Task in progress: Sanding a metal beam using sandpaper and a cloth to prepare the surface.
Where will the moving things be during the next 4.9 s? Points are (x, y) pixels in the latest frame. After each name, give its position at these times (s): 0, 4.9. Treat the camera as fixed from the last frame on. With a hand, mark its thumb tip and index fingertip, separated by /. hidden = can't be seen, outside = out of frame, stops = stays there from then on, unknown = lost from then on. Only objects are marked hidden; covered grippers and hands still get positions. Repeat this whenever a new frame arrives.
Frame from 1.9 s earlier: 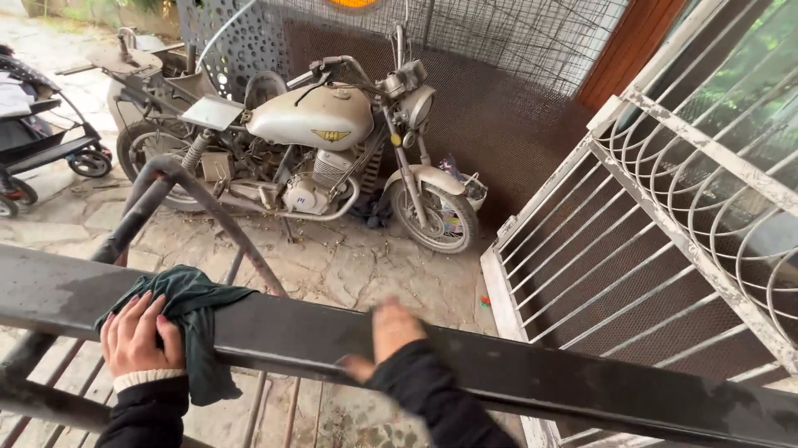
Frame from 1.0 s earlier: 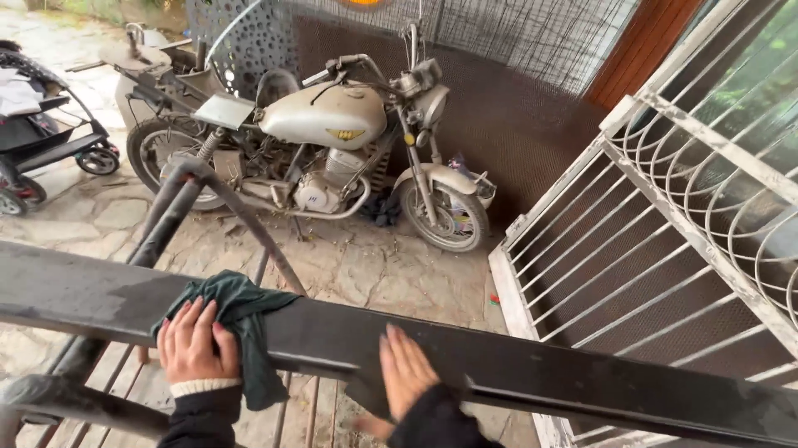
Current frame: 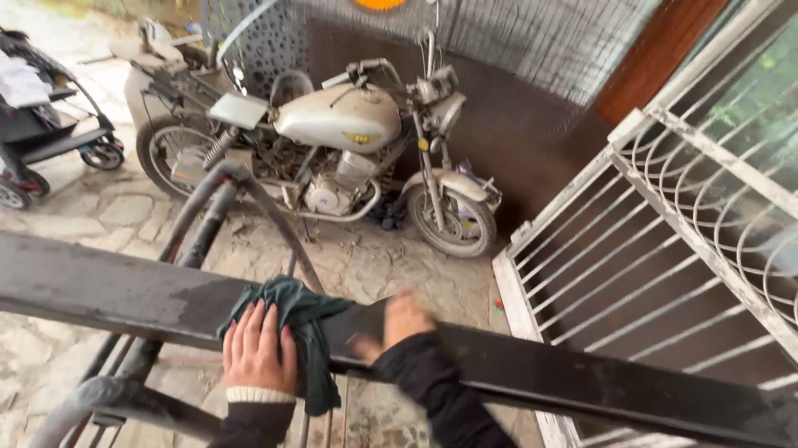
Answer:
dark green cloth: (289, 331) (324, 326)
dark sandpaper sheet: (394, 324) (656, 348)
left hand: (285, 328)/(273, 307) (358, 322)/(342, 300)
right hand: (346, 345)/(409, 285) (655, 366)/(647, 354)

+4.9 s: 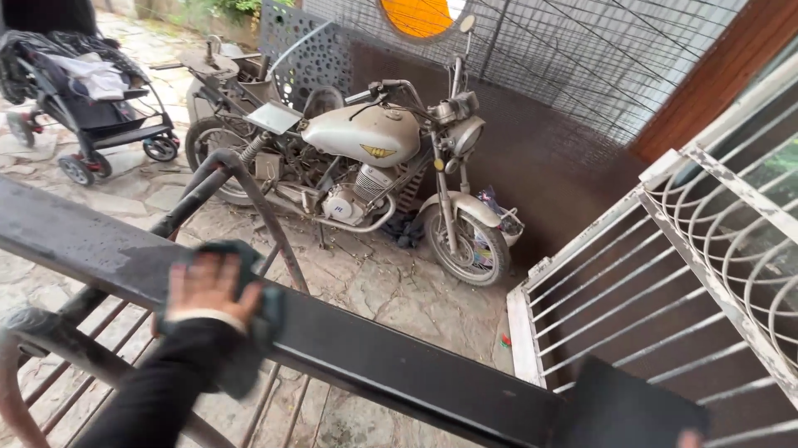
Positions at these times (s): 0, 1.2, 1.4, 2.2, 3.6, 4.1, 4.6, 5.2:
dark green cloth: (227, 311) (172, 288) stops
dark sandpaper sheet: (630, 408) (339, 379) (319, 345) (315, 379) (295, 341) (340, 364) (342, 312) (345, 310)
left hand: (261, 313)/(259, 290) (227, 271)/(197, 240) stops
right hand: (625, 429)/(619, 414) (280, 418)/(337, 340) (252, 386)/(318, 315) (241, 422)/(310, 341) (227, 384)/(296, 308) (265, 399)/(336, 324) (293, 313)/(355, 286) (297, 321)/(356, 284)

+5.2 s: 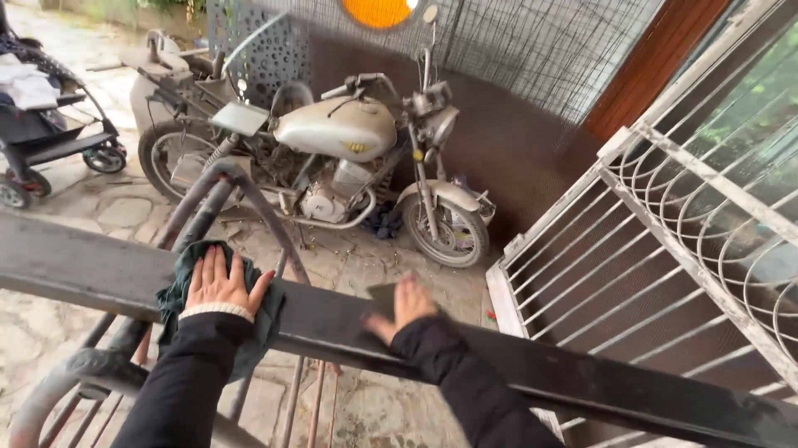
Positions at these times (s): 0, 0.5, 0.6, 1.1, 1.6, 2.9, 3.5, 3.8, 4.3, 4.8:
dark green cloth: (219, 301) (220, 299) (218, 301) (218, 304) (222, 301) (220, 304) (238, 328) (248, 324) stops
dark sandpaper sheet: (401, 301) (389, 298) (379, 323) (410, 365) (422, 330) (450, 350) (462, 360) (458, 373) (502, 353) (461, 349)
left hand: (272, 275)/(235, 252) (272, 275)/(234, 252) (271, 276)/(233, 253) (272, 280)/(233, 256) (275, 278)/(236, 254) (269, 276)/(232, 253) (309, 306)/(282, 280) (318, 292)/(267, 276) (316, 290)/(262, 280) (314, 295)/(262, 281)
right hand: (364, 317)/(403, 276) (344, 311)/(386, 265) (317, 358)/(358, 292) (346, 406)/(394, 328) (368, 355)/(409, 300) (394, 377)/(431, 317) (436, 386)/(449, 336) (454, 376)/(442, 348) (461, 397)/(478, 327) (414, 397)/(434, 325)

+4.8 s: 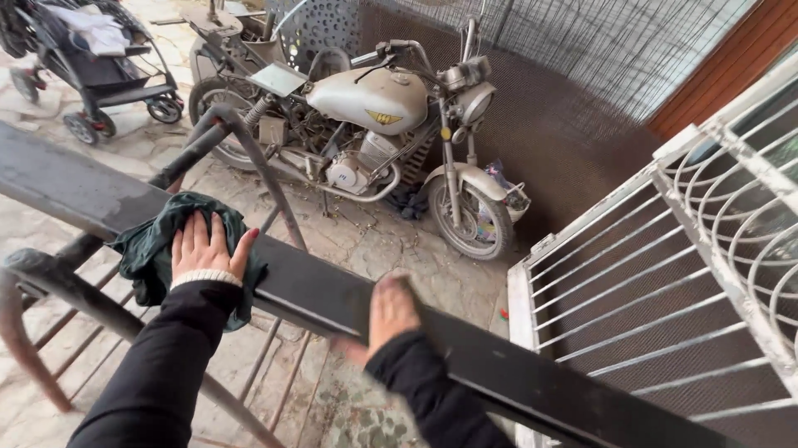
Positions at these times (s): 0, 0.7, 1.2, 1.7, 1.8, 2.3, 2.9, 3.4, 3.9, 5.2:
dark green cloth: (190, 251) (182, 244) (177, 239) (170, 239) (175, 240) (167, 241) (168, 247) (179, 249) (184, 251) (191, 259)
dark sandpaper sheet: (397, 314) (450, 334) (447, 321) (381, 304) (333, 322) (386, 357) (408, 314) (384, 354) (414, 372) (429, 333)
left hand: (254, 232)/(213, 213) (256, 245)/(216, 216) (239, 241)/(216, 213) (229, 247)/(212, 215) (231, 247)/(215, 216) (224, 246)/(208, 216) (227, 253)/(210, 220) (233, 255)/(217, 221) stops
right hand: (331, 349)/(378, 286) (403, 341)/(456, 307) (398, 317)/(448, 301) (330, 305)/(388, 275) (261, 338)/(345, 291) (346, 374)/(385, 319) (357, 316)/(415, 290) (314, 371)/(385, 315) (346, 393)/(404, 328) (367, 367)/(418, 299)

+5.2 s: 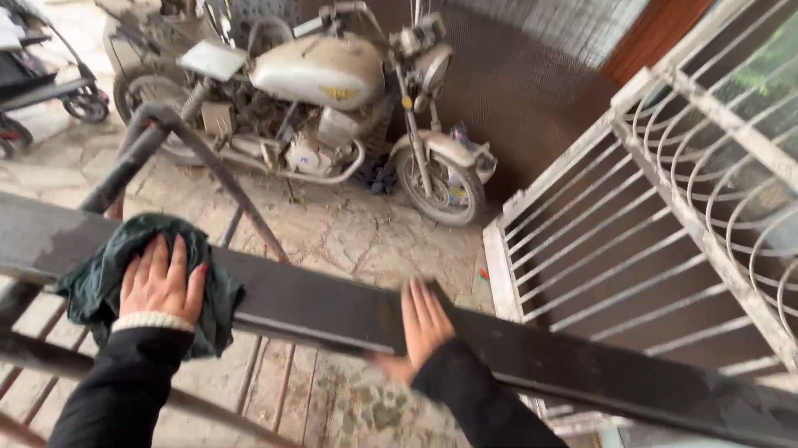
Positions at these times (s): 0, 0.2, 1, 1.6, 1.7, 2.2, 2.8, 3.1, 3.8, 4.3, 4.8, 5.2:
dark sandpaper sheet: (421, 319) (367, 327) (331, 295) (351, 335) (355, 301) (304, 277) (314, 345) (321, 291) (345, 316) (326, 279) (337, 279) (359, 281)
right hand: (364, 362)/(406, 286) (311, 386)/(350, 297) (269, 337)/(324, 264) (288, 378)/(334, 298) (298, 320)/(359, 266) (238, 304)/(308, 248) (254, 374)/(303, 298) (249, 329)/(313, 265) (281, 338)/(332, 282) (261, 296)/(327, 259) (280, 294)/(341, 254) (305, 290)/(366, 253)

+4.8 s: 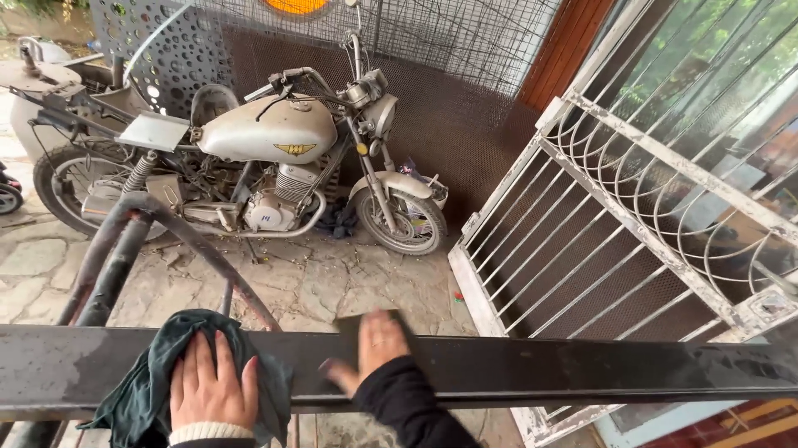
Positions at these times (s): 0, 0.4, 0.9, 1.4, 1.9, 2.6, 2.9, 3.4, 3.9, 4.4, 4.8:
dark green cloth: (192, 378) (196, 374) (202, 368) (193, 384) (180, 385) (184, 394) (184, 388) stops
dark sandpaper sheet: (374, 339) (396, 336) (387, 354) (405, 381) (431, 391) (427, 355) (464, 348) (434, 344) (423, 372) (442, 402) (451, 402)
right hand: (325, 368)/(369, 313) (347, 358)/(394, 307) (355, 379)/(378, 328) (357, 438)/(381, 352) (382, 443)/(408, 359) (381, 396)/(415, 331) (421, 369)/(454, 318) (390, 373)/(424, 316) (379, 431)/(401, 348) outside/(419, 367) outside/(426, 368)

